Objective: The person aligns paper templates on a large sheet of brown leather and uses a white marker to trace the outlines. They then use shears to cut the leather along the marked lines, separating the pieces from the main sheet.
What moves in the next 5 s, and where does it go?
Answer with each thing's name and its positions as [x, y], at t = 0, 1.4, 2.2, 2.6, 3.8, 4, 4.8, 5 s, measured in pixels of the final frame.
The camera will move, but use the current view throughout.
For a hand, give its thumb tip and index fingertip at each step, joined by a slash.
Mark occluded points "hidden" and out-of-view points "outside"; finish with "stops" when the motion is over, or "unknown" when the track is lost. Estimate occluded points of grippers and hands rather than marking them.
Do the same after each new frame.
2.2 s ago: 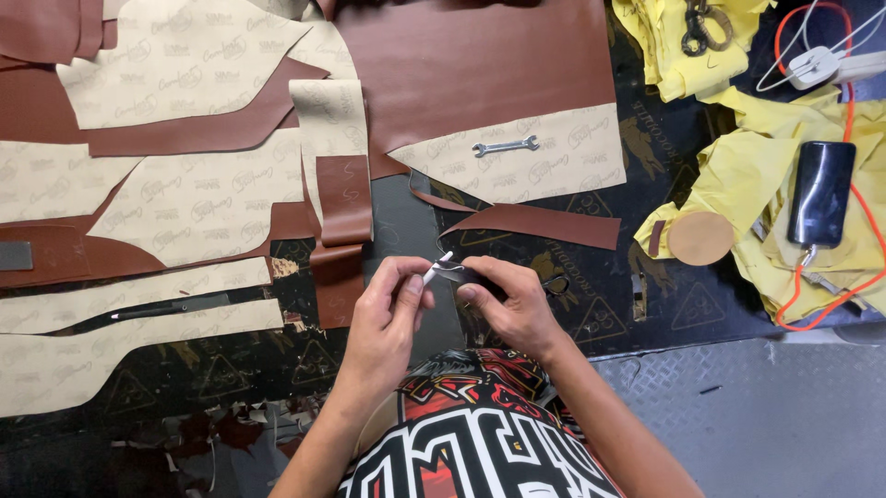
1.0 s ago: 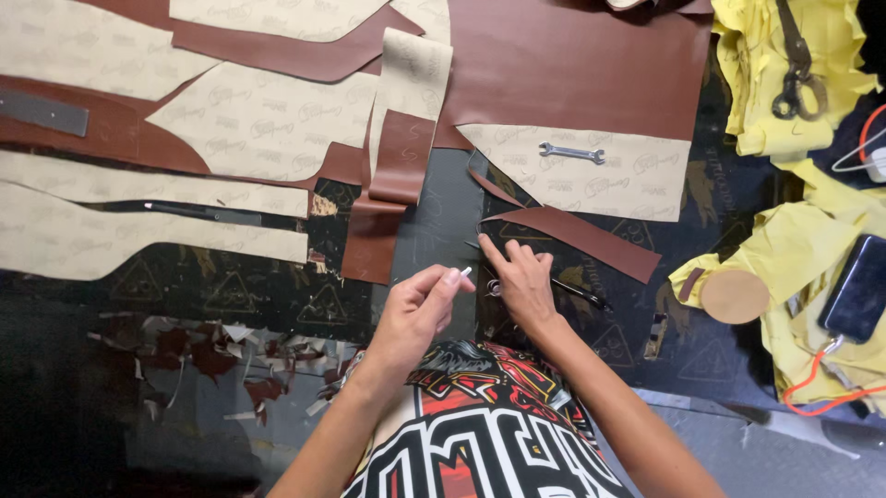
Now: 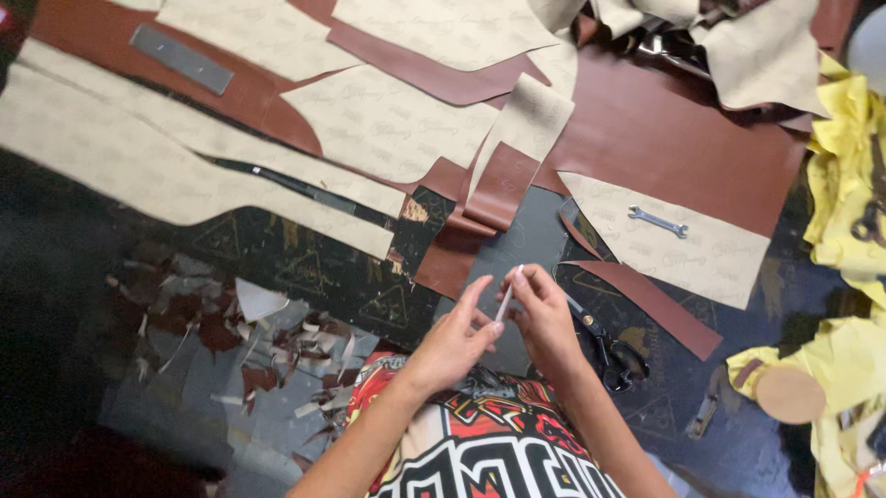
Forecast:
white marker: [507, 297] [483, 343] [530, 295] [527, 300] [535, 300] [538, 298] [483, 282] [429, 289]
folded brown leather strip with beige backing: [501, 180] [502, 235] [598, 191] outside outside outside hidden hidden
broad beige notched panel: [443, 28] [443, 28] [443, 28] [443, 28] outside [247, 11] stops
left hand: [498, 328]/[489, 278] [484, 273]/[470, 252] [574, 200]/[598, 179] outside outside [463, 77]/[458, 28] [317, 289]/[323, 279] [293, 271]/[299, 258]
right hand: [518, 274]/[510, 282] [475, 353]/[466, 330] [518, 280]/[523, 272] [515, 285]/[517, 281] [520, 284]/[522, 279] [524, 283]/[525, 277] [465, 277]/[471, 280] [416, 291]/[427, 273]

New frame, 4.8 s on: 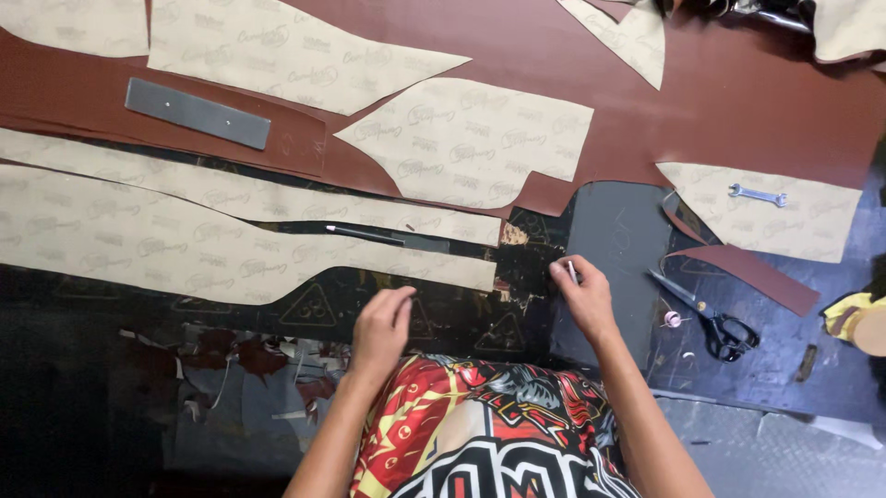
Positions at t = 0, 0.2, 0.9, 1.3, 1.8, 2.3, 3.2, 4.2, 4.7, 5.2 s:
white marker: [572, 271] [519, 286] [532, 298] [575, 228] [570, 180] [598, 235] [673, 284] [513, 290] [565, 280] [504, 213]
black pen: [364, 234] [364, 234] [416, 174] [424, 163] [427, 157] [427, 157] [427, 157] [427, 157] [427, 157] hidden
long wide tapered leather piece with beige backing: [221, 256] [221, 256] [221, 256] [221, 256] [221, 256] [221, 256] [221, 256] [237, 258] [239, 295] [311, 191]
left hand: [408, 302]/[411, 290] [376, 285]/[380, 270] [413, 187]/[421, 174] [444, 212]/[440, 154] [448, 216]/[442, 157] [411, 218]/[397, 182] [389, 321]/[389, 303] [352, 278]/[354, 259] [321, 287]/[329, 261] [331, 273]/[340, 231]
right hand: [553, 269]/[556, 270] [506, 289]/[513, 269] [524, 293]/[532, 280] [563, 223]/[574, 214] [550, 179]/[568, 171] [582, 227]/[594, 217] [659, 276]/[658, 285] [497, 291]/[507, 283] [564, 292]/[545, 264] [503, 64]/[489, 40]

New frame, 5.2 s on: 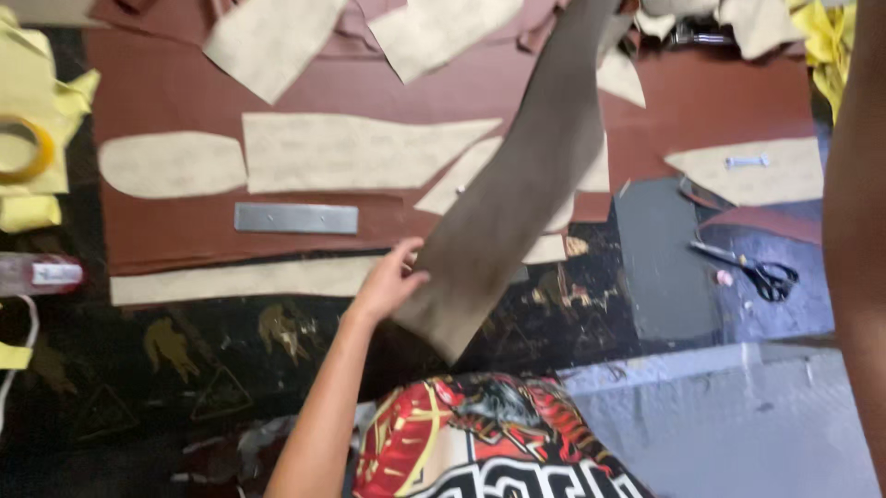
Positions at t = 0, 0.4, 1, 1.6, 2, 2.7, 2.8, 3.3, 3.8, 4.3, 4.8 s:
white marker: [580, 175] [535, 151] [510, 305] [500, 293] [481, 266] [485, 271] [482, 276] [512, 262] [522, 285] [524, 276] [501, 309]
long wide tapered leather piece with beige backing: [519, 173] [478, 175] [482, 174] [490, 182] [485, 183] [485, 183] [485, 183] [485, 183] [489, 179] [493, 211] [490, 199]
left hand: [429, 280]/[421, 242] [438, 276]/[434, 238] [452, 287]/[459, 259] [454, 199]/[457, 183] [454, 277]/[473, 242] [456, 279]/[474, 243] [456, 279]/[474, 242] [457, 288]/[470, 254] [451, 281]/[460, 271] [450, 322]/[455, 304] [465, 314]/[482, 271]
right hand: [646, 48]/[636, 35] [527, 164]/[527, 155] [502, 312]/[495, 309] [503, 302]/[495, 294] [488, 273]/[484, 265] [491, 280]/[484, 274] [492, 281]/[485, 277] [520, 266]/[516, 258] [526, 297]/[524, 282] [523, 280]/[517, 275] [504, 313]/[499, 303]

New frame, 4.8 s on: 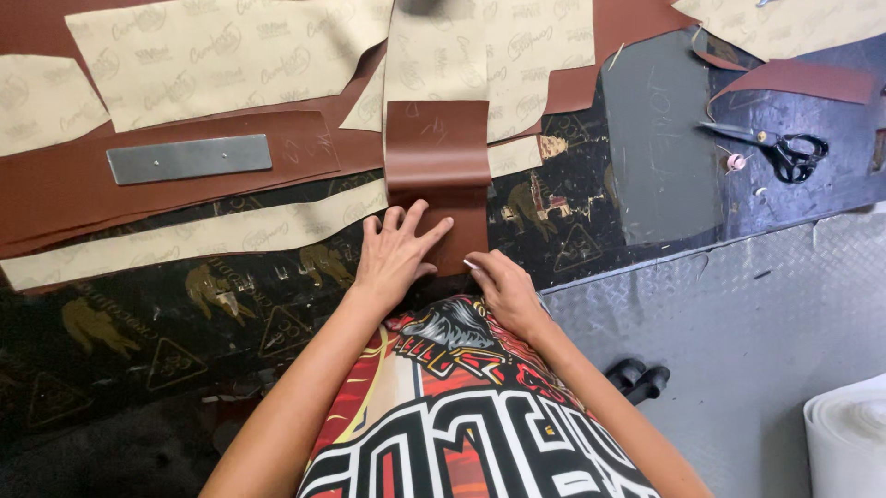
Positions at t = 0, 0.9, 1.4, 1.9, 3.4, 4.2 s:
white marker: [472, 266] [469, 258] [500, 238] [494, 200] [522, 214] [438, 253]
long wide tapered leather piece with beige backing: [438, 145] [438, 145] [438, 145] [417, 108] hidden hidden
long narrow leather strip with beige backing: [263, 230] [263, 230] [263, 230] [263, 230] [263, 230] [312, 272]
left hand: [430, 271]/[448, 221] [426, 270]/[454, 214] [417, 228]/[423, 192] [384, 129]/[388, 110] outside [368, 274]/[368, 252]
right hand: [474, 271]/[469, 258] [478, 264]/[477, 259] [504, 243]/[500, 235] [495, 219]/[482, 214] [513, 223]/[506, 207] [424, 264]/[424, 250]

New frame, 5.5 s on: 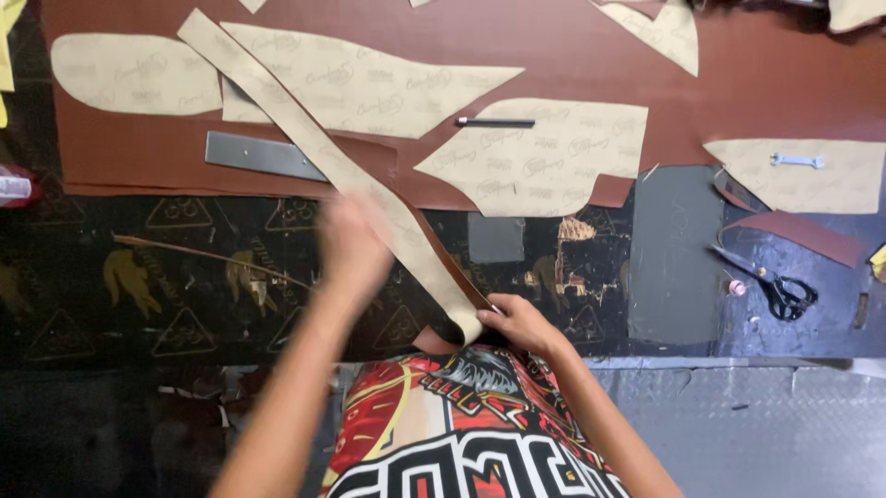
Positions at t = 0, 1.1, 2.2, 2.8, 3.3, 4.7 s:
white marker: [496, 308] [515, 311] [523, 315] hidden hidden [501, 309]
long narrow leather strip with beige backing: [381, 208] [414, 224] [391, 211] [657, 300] [500, 202] [458, 168]
twisted brown and beige leather scrap: hidden [341, 226] [319, 232] [254, 252] stops
left hand: [376, 206]/[371, 213] [292, 263]/[285, 247] [300, 248]/[290, 241] [593, 347]/[636, 279] [489, 309]/[479, 262] [447, 237]/[433, 196]
right hand: [481, 314]/[482, 318] [500, 311]/[502, 321] [509, 320]/[517, 330] [852, 198]/[858, 163] [565, 70]/[590, 8] [489, 316]/[493, 312]

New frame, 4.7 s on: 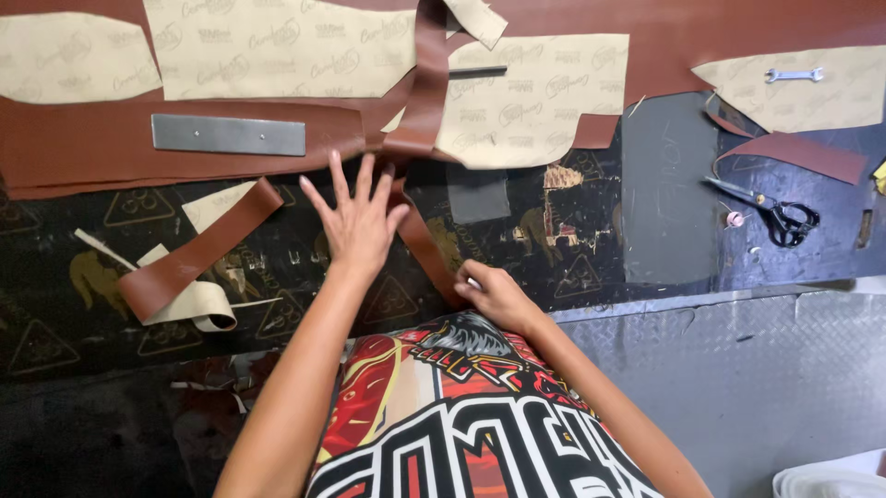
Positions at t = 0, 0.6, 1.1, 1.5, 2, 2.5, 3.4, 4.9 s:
white marker: [473, 282] [471, 278] [466, 270] [456, 269] [421, 266] [423, 259] [450, 243] [390, 264]
long narrow leather strip with beige backing: [415, 136] [407, 149] [403, 141] [394, 139] stops
twisted brown and beige leather scrap: [191, 260] [191, 260] [191, 260] [191, 260] [191, 260] [191, 260] [191, 260] [350, 285]
left hand: [410, 210]/[391, 168] [431, 274]/[415, 211] [436, 270]/[405, 205] [431, 282]/[404, 216] [426, 292]/[406, 216] [424, 292]/[404, 216] [423, 293]/[400, 215] [358, 309]/[351, 282]
right hand: [461, 290]/[465, 285] [459, 289]/[466, 273] [467, 272]/[457, 261] [462, 275]/[456, 268] [426, 270]/[423, 264] [429, 263]/[424, 260] [458, 245]/[456, 241] [378, 287]/[369, 274]

